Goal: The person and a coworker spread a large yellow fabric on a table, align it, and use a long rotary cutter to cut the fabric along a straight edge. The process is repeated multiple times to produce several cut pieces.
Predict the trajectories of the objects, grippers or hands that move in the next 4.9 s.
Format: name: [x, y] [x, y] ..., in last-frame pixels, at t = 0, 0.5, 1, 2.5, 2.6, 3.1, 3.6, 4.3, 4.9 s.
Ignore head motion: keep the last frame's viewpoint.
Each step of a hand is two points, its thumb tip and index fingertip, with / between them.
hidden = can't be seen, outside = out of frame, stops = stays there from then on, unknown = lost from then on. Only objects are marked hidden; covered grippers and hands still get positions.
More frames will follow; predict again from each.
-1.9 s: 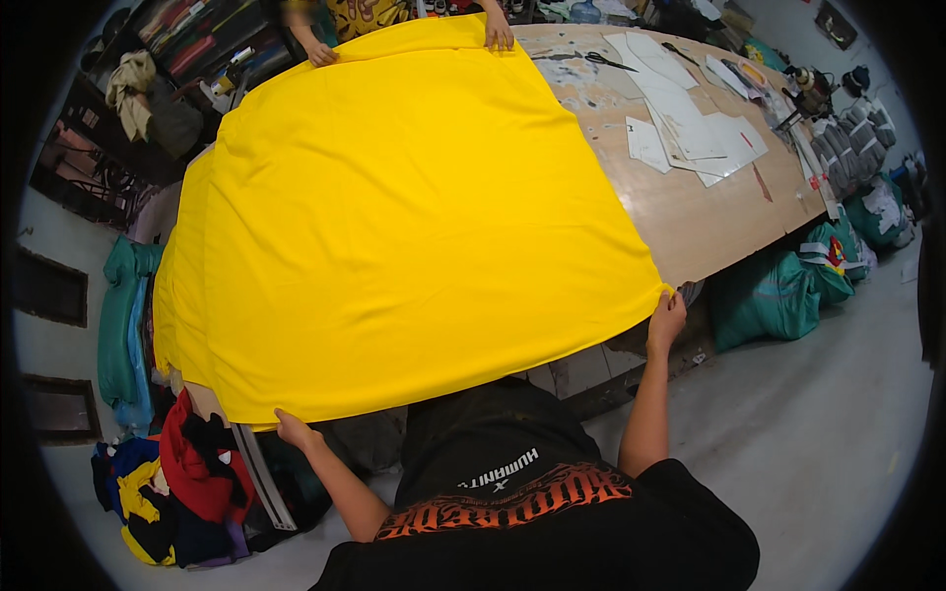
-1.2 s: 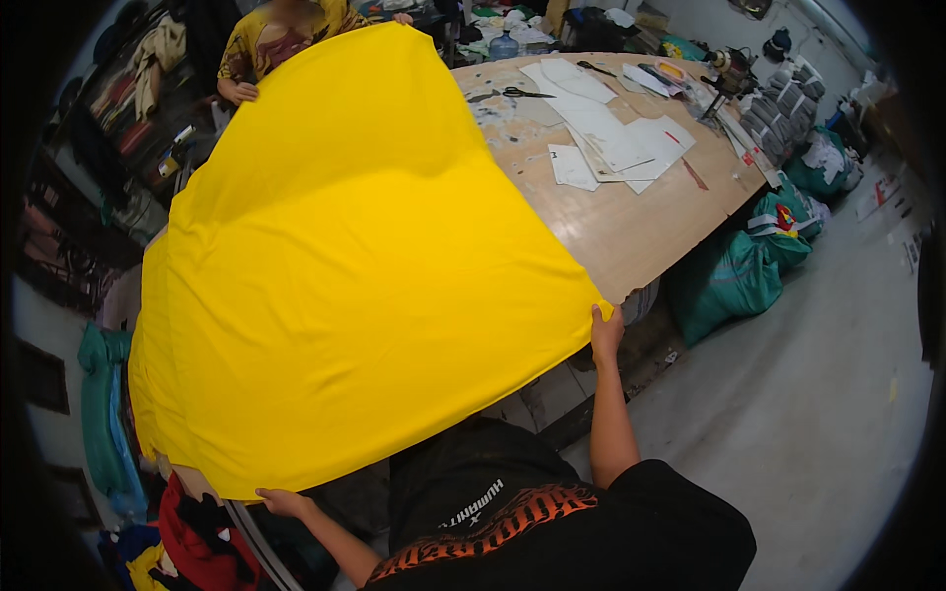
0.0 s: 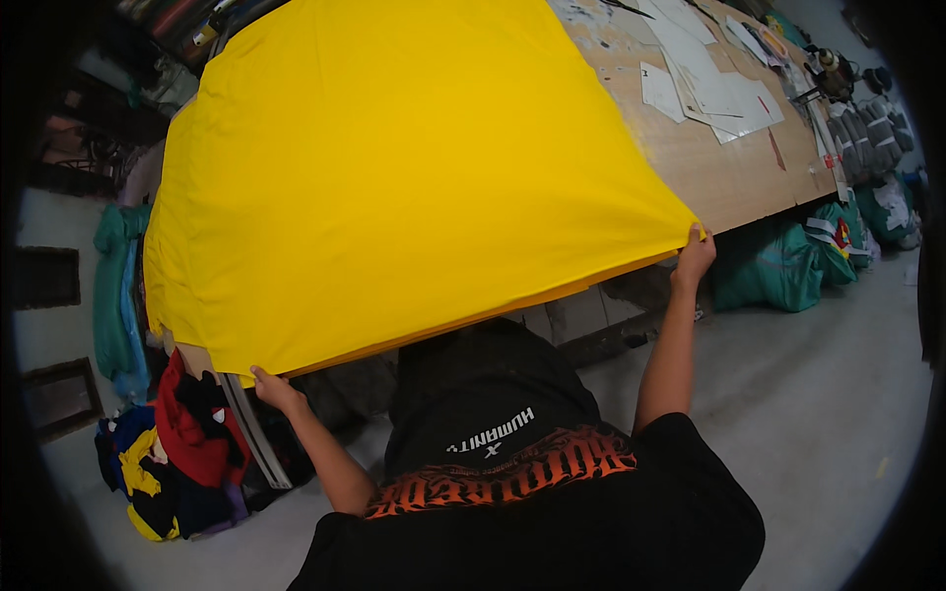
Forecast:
yellow fabric sheet: [414, 177] [407, 171] [401, 160] [395, 147] [388, 148] [356, 161] [347, 162] [344, 161] [324, 179]
left hand: [248, 368]/[260, 361] [257, 374]/[275, 372] [250, 379]/[262, 372] [323, 272]/[304, 258] [296, 285]/[283, 273] [221, 339]/[234, 341] [225, 341]/[237, 340] [219, 344]/[230, 342] [212, 354]/[224, 348]
right hand: [698, 225]/[694, 224] [679, 240]/[680, 241] [685, 240]/[686, 241] [638, 234]/[656, 221] [658, 260]/[673, 256] [519, 239]/[541, 222] [488, 240]/[514, 220] unknown

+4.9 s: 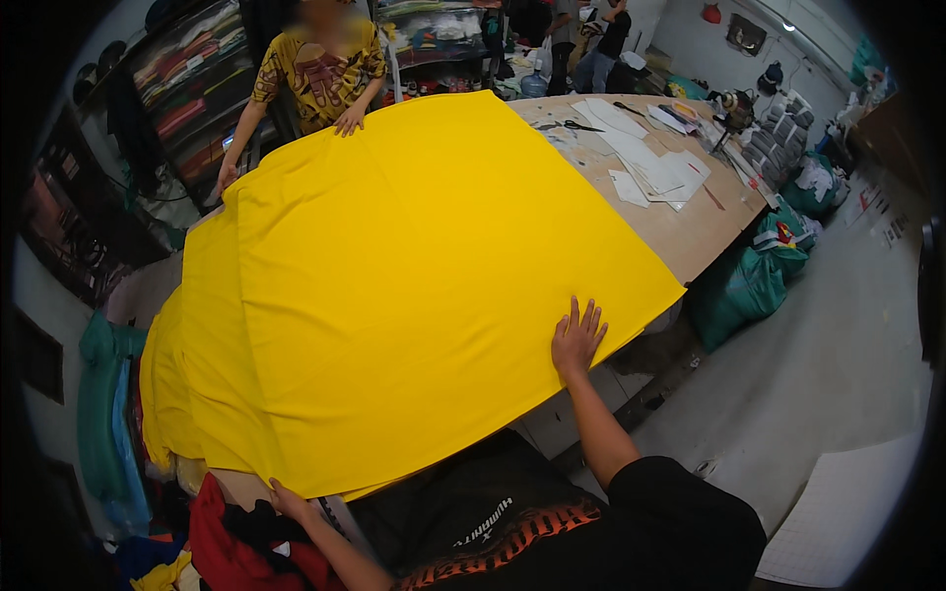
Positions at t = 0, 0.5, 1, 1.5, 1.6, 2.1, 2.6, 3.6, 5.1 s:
yellow fabric sheet: [414, 288] [412, 286] [418, 290] [382, 293] [381, 297] [376, 307] [370, 312] [416, 270] [416, 270]
left hand: [268, 479]/[279, 475] [268, 502]/[276, 506] [271, 503]/[280, 502] [270, 514]/[277, 510] [275, 511]/[284, 508] [266, 503]/[273, 498] [281, 505]/[287, 503] [307, 497]/[317, 504] [306, 462]/[284, 456]

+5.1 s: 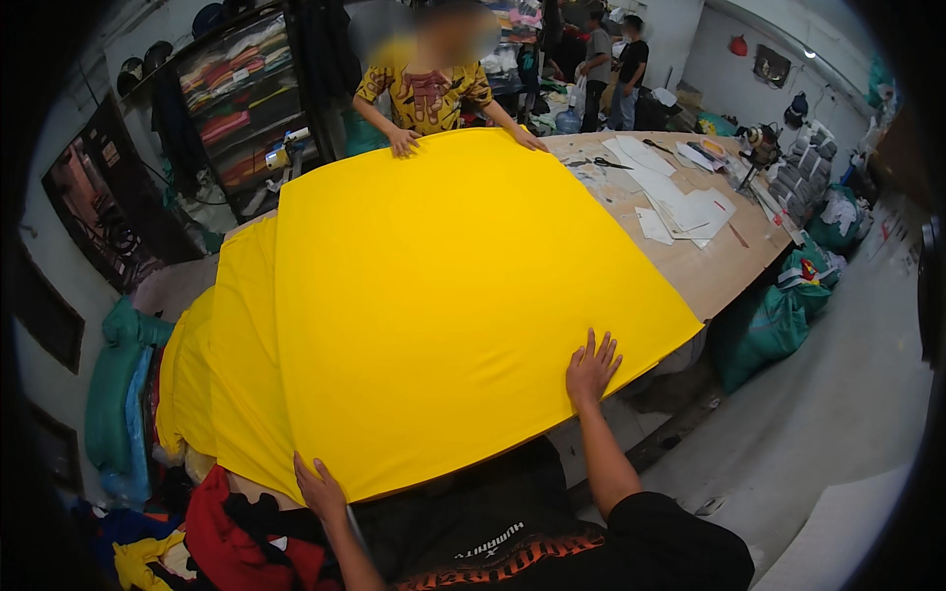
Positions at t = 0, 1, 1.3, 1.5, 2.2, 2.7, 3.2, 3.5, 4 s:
left hand: [315, 463]/[295, 455] [397, 411]/[375, 398] [394, 411]/[373, 399] [391, 411]/[373, 400] stops

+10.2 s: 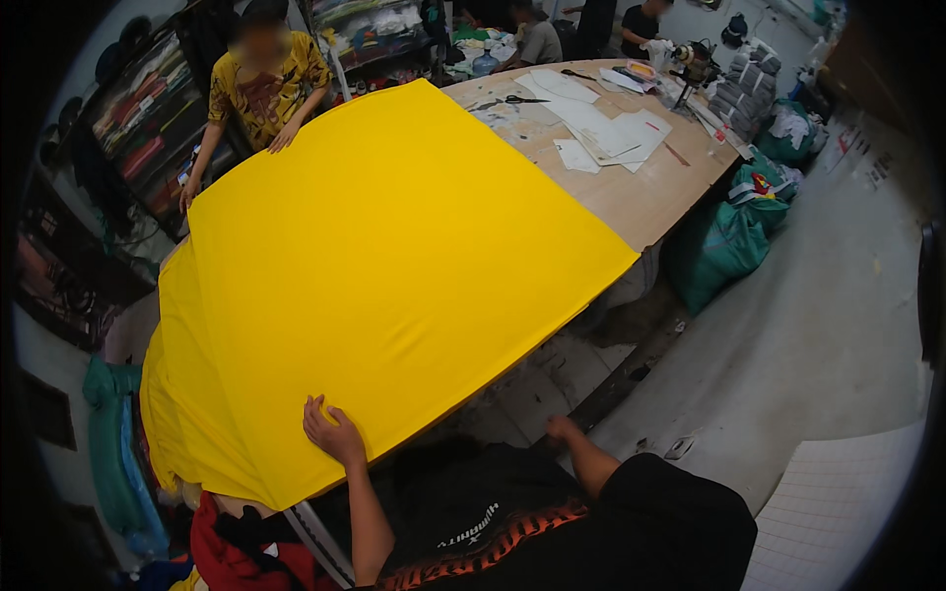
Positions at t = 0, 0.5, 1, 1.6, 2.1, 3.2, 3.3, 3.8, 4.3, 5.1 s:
electric rotary fabric cutter: [191, 172] [191, 172] [191, 172] [191, 172] [191, 172] [269, 511] [279, 524] [215, 388] [154, 207] [154, 207]
long metal cutting rail: [321, 542] [321, 542] [321, 542] [321, 542] [321, 542] [321, 542] [321, 542] [321, 542] [321, 542] [247, 408]
left hand: [330, 410]/[320, 400] [331, 410]/[321, 400] [337, 407]/[328, 399] [335, 407]/[330, 400] [324, 412]/[316, 402] [285, 551]/[276, 566] [298, 571]/[293, 580] [214, 414]/[203, 428] [318, 348]/[318, 324] [338, 569]/[362, 569]
right hand: [546, 428]/[548, 425] [527, 409]/[527, 409] [536, 443]/[538, 442] [538, 441]/[535, 437] [677, 196]/[645, 190] [402, 368]/[392, 342] [403, 368]/[392, 342] [400, 367]/[391, 340] [403, 364]/[394, 340] [306, 468]/[288, 437]

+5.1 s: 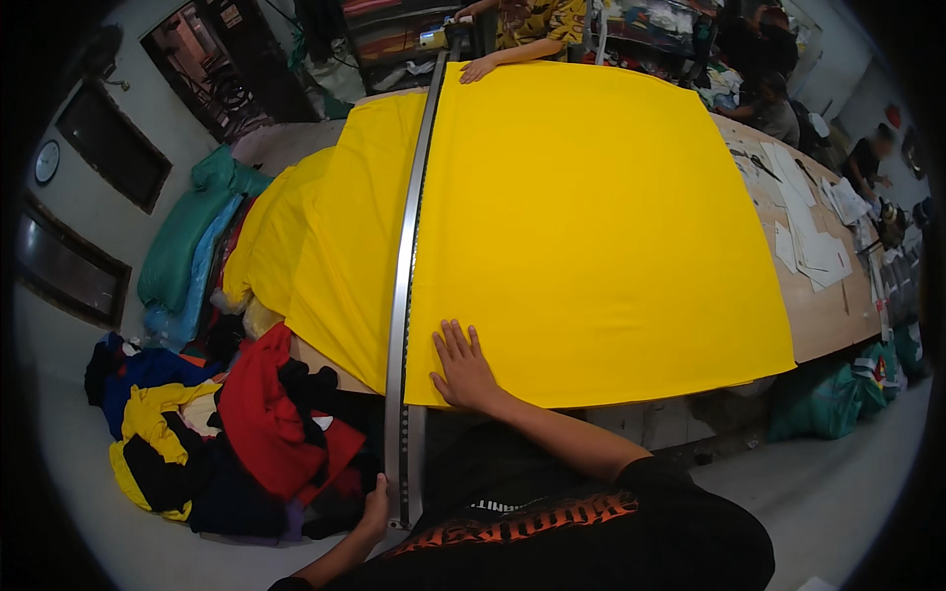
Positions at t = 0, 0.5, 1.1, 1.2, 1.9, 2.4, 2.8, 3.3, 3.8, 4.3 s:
long length of yellow fabric: [333, 236] [333, 236] [333, 236] [333, 236] [333, 236] [419, 119] [492, 180] [618, 185] [698, 224] [703, 228]
long metal cutting rail: [404, 281] [407, 271] [414, 266] [441, 262] [458, 142] [458, 142] [458, 142] [458, 142] hidden hidden
left hand: [380, 476]/[396, 485] [364, 471]/[383, 491] [371, 474]/[393, 488] [378, 468]/[393, 481] [522, 312]/[521, 314] [514, 308]/[512, 307] [530, 296]/[538, 298] [584, 331]/[597, 352] [470, 196]/[457, 188] [498, 281]/[463, 264]
right hand: [437, 373]/[440, 335] [427, 391]/[417, 362] [436, 309]/[431, 289] [467, 324]/[461, 302] [555, 341]/[569, 314] [554, 341]/[568, 316] [575, 306]/[538, 304] [704, 319]/[692, 307] [861, 324]/[852, 311] [835, 336]/[828, 327]

